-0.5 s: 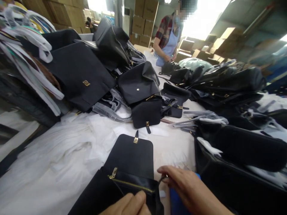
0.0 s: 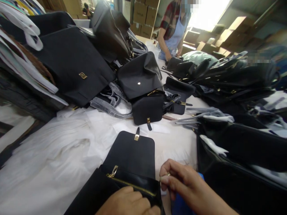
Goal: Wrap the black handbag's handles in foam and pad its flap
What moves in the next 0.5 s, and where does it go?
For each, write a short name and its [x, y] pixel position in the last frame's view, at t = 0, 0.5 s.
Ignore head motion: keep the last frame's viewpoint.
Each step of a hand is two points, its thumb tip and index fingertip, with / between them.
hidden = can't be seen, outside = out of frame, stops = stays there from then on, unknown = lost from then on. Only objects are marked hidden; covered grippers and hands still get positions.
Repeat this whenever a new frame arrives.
right hand: [162, 178]/[164, 185] [164, 188]/[160, 192]

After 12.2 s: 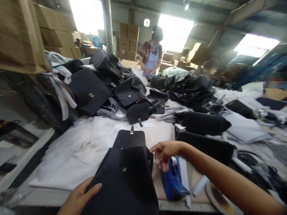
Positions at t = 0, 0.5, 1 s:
right hand: [156, 165]/[152, 162] [149, 160]/[149, 154] [145, 167]/[146, 163]

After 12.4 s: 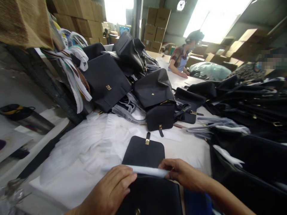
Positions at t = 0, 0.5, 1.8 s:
black handbag with gold clasp and zipper: [143, 191] [138, 182] hidden
white foam strip: [144, 171] [141, 161] [139, 169]
left hand: [125, 188]/[137, 179] [132, 168]/[133, 168] unknown
right hand: [171, 177]/[161, 175] [166, 176]/[163, 175] [165, 174]/[157, 172]

